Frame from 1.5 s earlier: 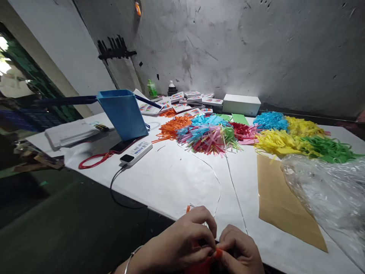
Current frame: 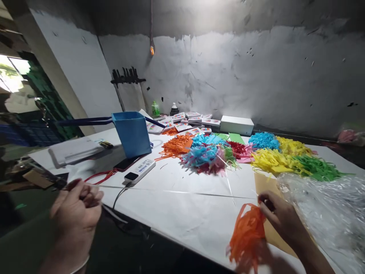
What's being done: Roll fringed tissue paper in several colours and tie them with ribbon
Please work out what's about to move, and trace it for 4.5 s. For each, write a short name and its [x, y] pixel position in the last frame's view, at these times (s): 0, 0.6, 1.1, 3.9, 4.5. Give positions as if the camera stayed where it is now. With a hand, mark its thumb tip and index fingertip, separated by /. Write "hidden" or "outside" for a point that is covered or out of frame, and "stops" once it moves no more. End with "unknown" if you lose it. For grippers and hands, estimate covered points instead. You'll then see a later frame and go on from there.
orange tissue paper tassel: [248, 236] [178, 237] [179, 197] [176, 205] [180, 206]
multicoloured tassel garland: [206, 158] [206, 158] [205, 167] [217, 209] [222, 206]
thin white ribbon: [230, 186] [203, 185] [163, 175] [306, 220] [277, 201]
left hand: [99, 177]/[94, 183] [178, 221]/[184, 233] unknown
right hand: [259, 205]/[258, 207] [202, 224]/[198, 225] [200, 171]/[200, 173] [292, 194]/[298, 203] [281, 197]/[275, 212]

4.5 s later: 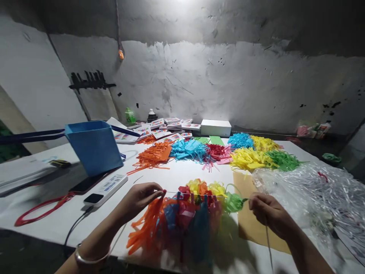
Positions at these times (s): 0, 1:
orange tissue paper tassel: [149, 226] outside
multicoloured tassel garland: [197, 215] outside
thin white ribbon: [246, 199] [277, 260]
left hand: [164, 194]/[165, 197] [180, 245]/[174, 247]
right hand: [250, 195]/[248, 210] [288, 240]/[284, 249]

